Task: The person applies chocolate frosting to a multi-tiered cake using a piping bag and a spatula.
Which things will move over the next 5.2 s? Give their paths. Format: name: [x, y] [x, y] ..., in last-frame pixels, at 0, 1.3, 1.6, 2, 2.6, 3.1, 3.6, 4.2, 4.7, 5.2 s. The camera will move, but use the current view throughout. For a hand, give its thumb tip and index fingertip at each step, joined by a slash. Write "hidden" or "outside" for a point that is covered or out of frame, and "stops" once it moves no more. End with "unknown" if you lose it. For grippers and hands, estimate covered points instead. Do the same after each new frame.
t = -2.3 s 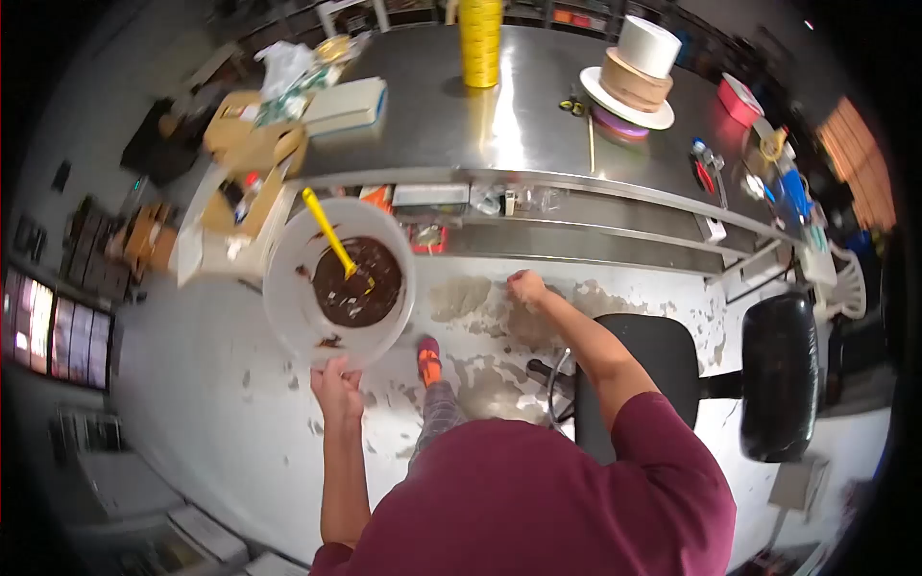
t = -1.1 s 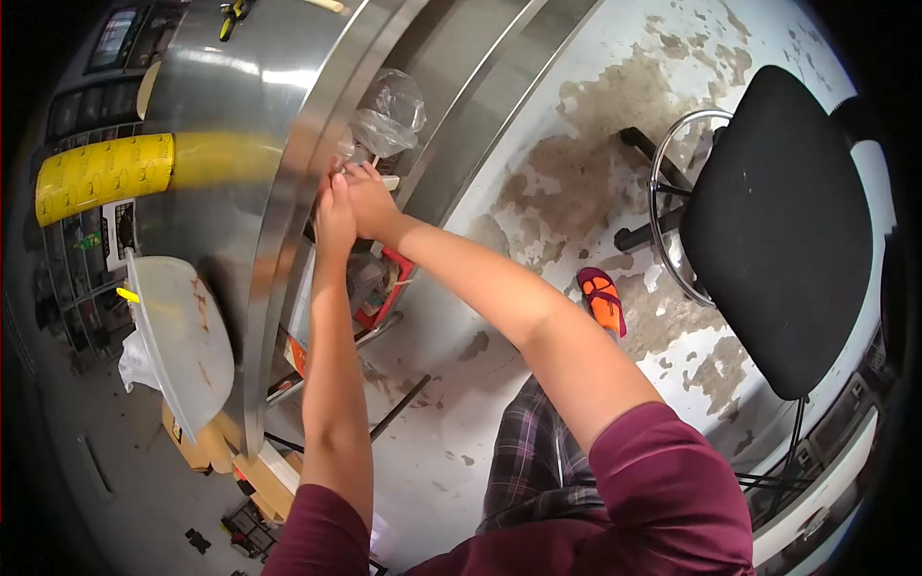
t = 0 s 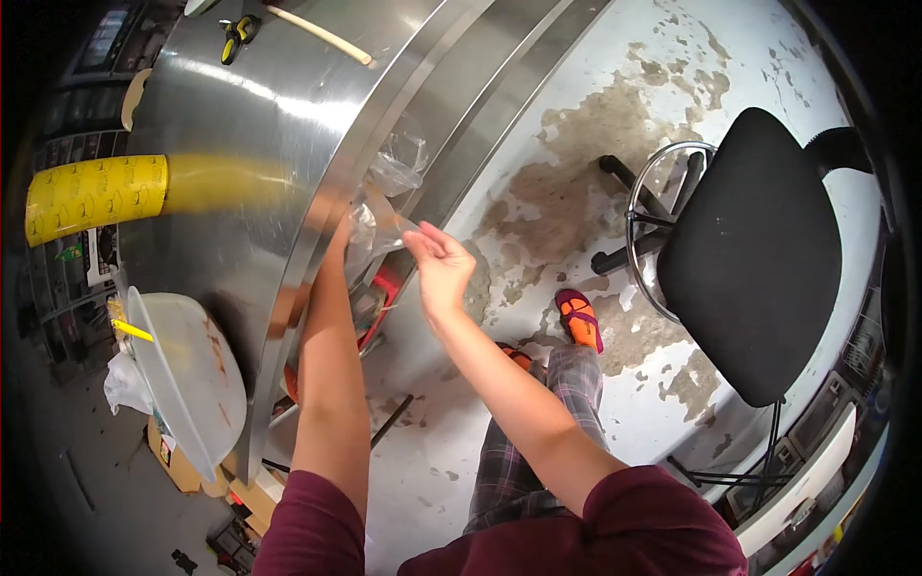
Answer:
clear plastic piping bag: [375, 230] [380, 563] outside outside [215, 559] [225, 567] [228, 571] [219, 559] [219, 544] [228, 536]
left hand: [338, 198]/[330, 191] [355, 565]/[346, 566] outside [278, 575]/[265, 565] [192, 531]/[202, 540] [213, 554]/[223, 563] [208, 550]/[217, 555] [215, 549]/[208, 549] [216, 552]/[219, 551] [243, 541]/[231, 542]
right hand: [412, 233]/[420, 224] [389, 546]/[396, 538] outside/[328, 572] outside/[258, 572] [184, 539]/[185, 520] [191, 554]/[195, 540] [200, 553]/[199, 545] [198, 549]/[202, 545] [218, 540]/[209, 529] [213, 524]/[205, 524]

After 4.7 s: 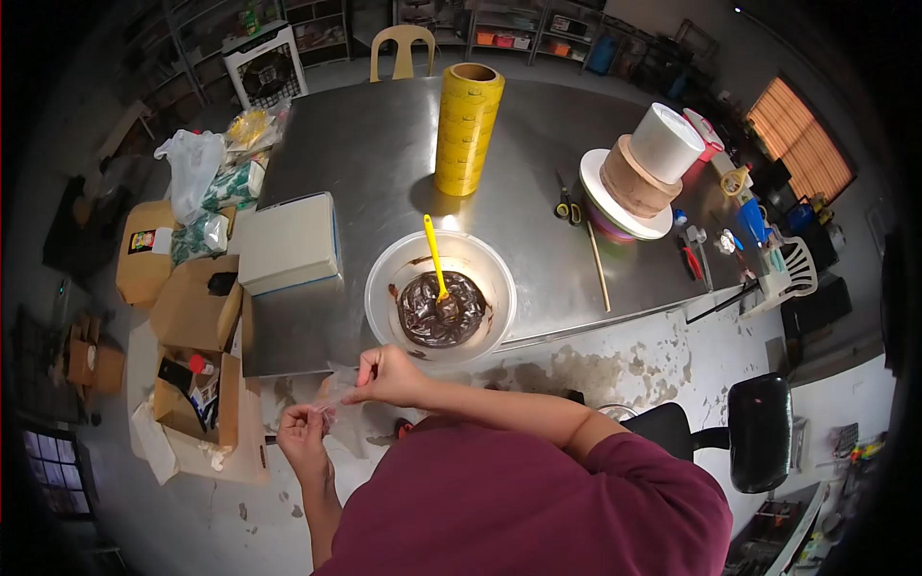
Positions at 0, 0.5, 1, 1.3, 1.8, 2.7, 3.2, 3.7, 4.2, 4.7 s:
yellow spatula: [436, 259] [436, 259] [436, 259] [436, 259] [436, 259] [436, 259] [436, 259] [436, 259] [439, 276] [467, 286]
clear plastic piping bag: [346, 403] [353, 404] [360, 407] [349, 418] [364, 412] [370, 405] [347, 373] [387, 416] [382, 392] [377, 371]
left hand: [314, 405]/[312, 407] [329, 417]/[313, 409] [321, 413]/[335, 413] [309, 407]/[328, 395] [393, 414]/[358, 378] [386, 415]/[383, 392] [367, 355]/[351, 334] [436, 417]/[428, 400] [421, 389]/[403, 371] [408, 359]/[395, 348]
right hand: [351, 399]/[365, 386] [372, 385]/[369, 379] [370, 389]/[365, 371] [366, 390]/[364, 402] [359, 361]/[362, 378] [374, 418]/[365, 407] [389, 430]/[384, 420] [427, 408]/[419, 409] [434, 265]/[432, 263] [477, 267]/[480, 269]

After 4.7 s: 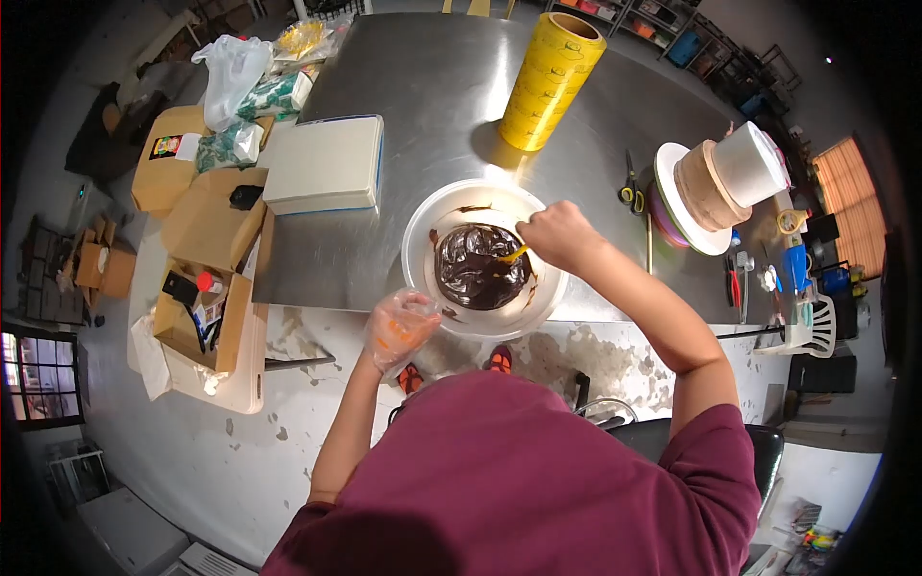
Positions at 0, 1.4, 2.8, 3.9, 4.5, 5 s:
yellow spatula: [519, 252] [511, 265] [548, 242] [517, 286] [529, 253] [543, 280]
clear plastic piping bag: [402, 328] [393, 316] [409, 308] [434, 306] [400, 304] [425, 345]
left hand: [439, 322]/[426, 305] [432, 313]/[425, 291] [442, 305]/[436, 272] [460, 301]/[464, 267] [428, 302]/[418, 264] [463, 337]/[453, 321]
right hand: [538, 237]/[539, 240] [541, 270]/[541, 278] [584, 250]/[581, 249] [567, 287]/[568, 285] [561, 273]/[556, 267] [464, 371]/[444, 382]

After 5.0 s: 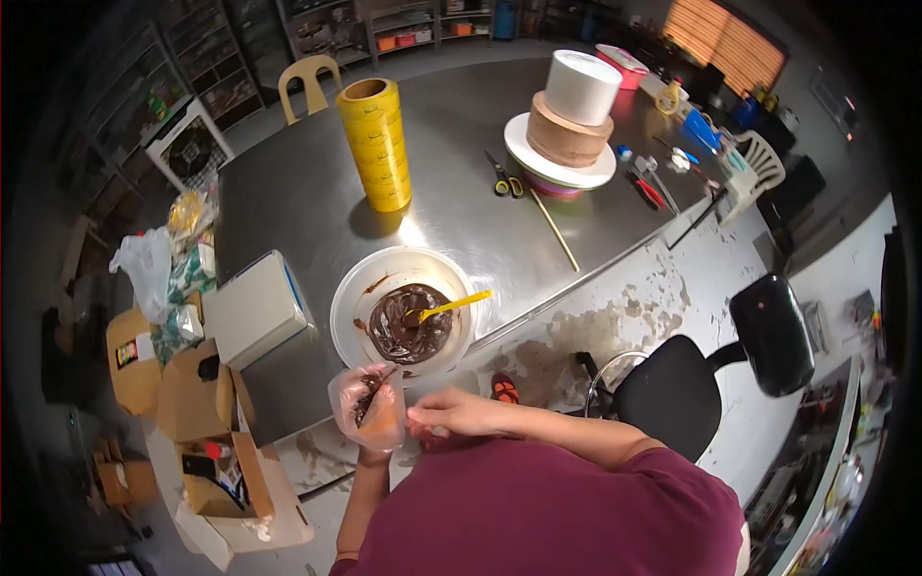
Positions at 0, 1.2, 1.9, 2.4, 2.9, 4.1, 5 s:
clear plastic piping bag: [369, 408] [657, 339] [649, 242] [639, 214] [667, 186] [664, 194] [619, 225]
left hand: [387, 387]/[374, 380] [655, 349]/[656, 348] [642, 237]/[635, 253] [633, 216]/[623, 230] [661, 190]/[661, 205] [672, 213]/[665, 213] [588, 196]/[601, 199]
right hand: [411, 412]/[409, 429] [690, 314]/[672, 311] [672, 227]/[669, 223] [652, 185]/[646, 185] [672, 162]/[666, 162] [666, 186]/[660, 195] [620, 222]/[623, 235]

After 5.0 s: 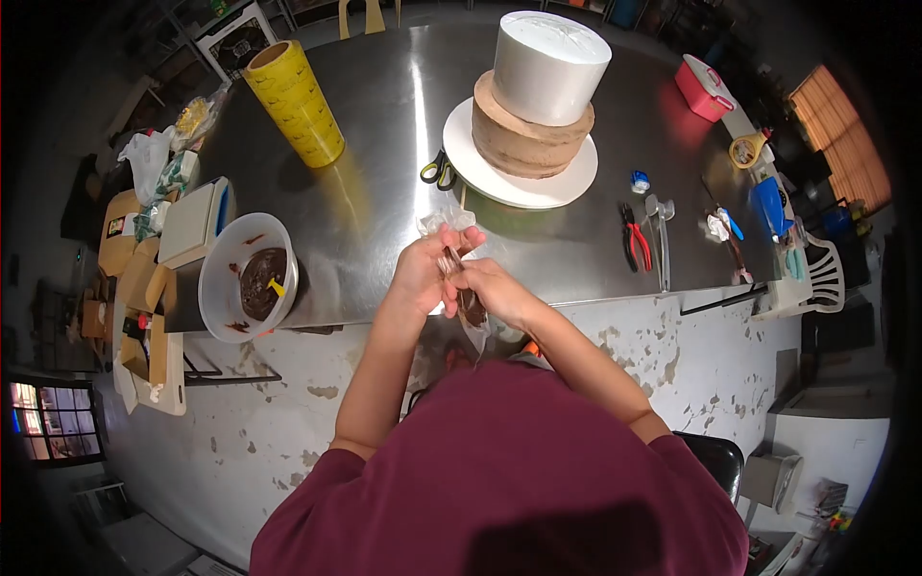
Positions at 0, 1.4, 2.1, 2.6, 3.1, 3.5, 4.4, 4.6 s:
clear plastic piping bag: [461, 281] [456, 292] [530, 275] [481, 305] [359, 250] [362, 227] stops
black and yellow scissors: [439, 168] [439, 168] [439, 168] [439, 168] [440, 196] [443, 211] [431, 230] [434, 231]
left hand: [437, 224]/[465, 232] [424, 213]/[416, 217] [550, 301]/[539, 280] [496, 301]/[498, 294] [380, 250]/[381, 239] [377, 223]/[387, 213] [368, 218]/[388, 208] [372, 217]/[391, 209]
right hand: [455, 278]/[452, 297] [447, 274]/[445, 288] [546, 306]/[535, 293] [498, 253]/[491, 243] [426, 213]/[439, 218] [440, 234]/[455, 214] [434, 252]/[435, 232] [439, 251]/[440, 233]

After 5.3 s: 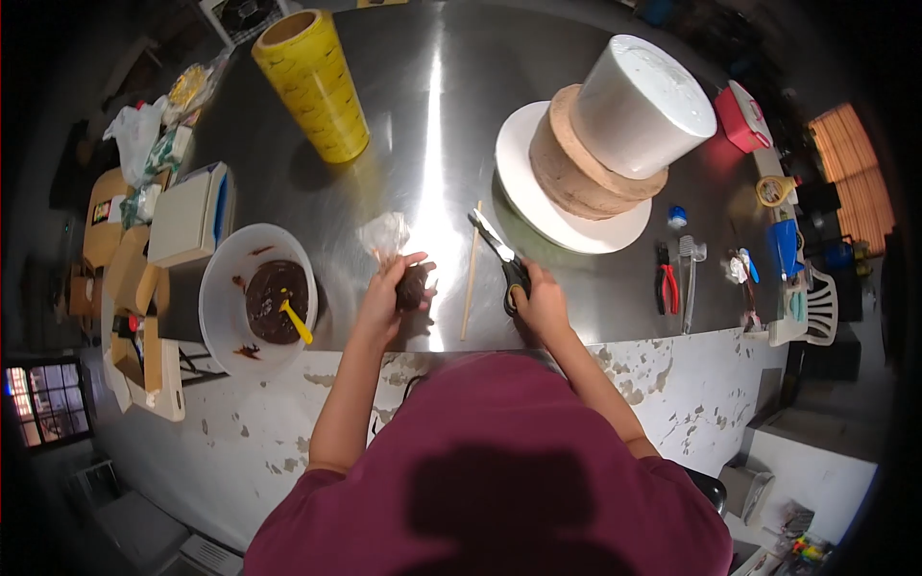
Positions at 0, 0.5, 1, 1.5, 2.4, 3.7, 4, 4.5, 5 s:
clear plastic piping bag: [401, 269] [557, 331] [706, 341] [732, 221] [729, 215] stops
black and yellow scissors: [506, 256] [531, 267] stops
left hand: [404, 259]/[423, 253] [565, 325]/[579, 281] [713, 361]/[716, 350] [646, 313]/[652, 299] [570, 256]/[571, 251] [567, 248]/[566, 239] [565, 243]/[565, 238] [555, 236]/[554, 227] [548, 227]/[542, 213]
right hand: [519, 291]/[527, 268] [486, 330]/[480, 312] [706, 278]/[686, 261] [743, 200]/[725, 209] [740, 188]/[716, 201] stops

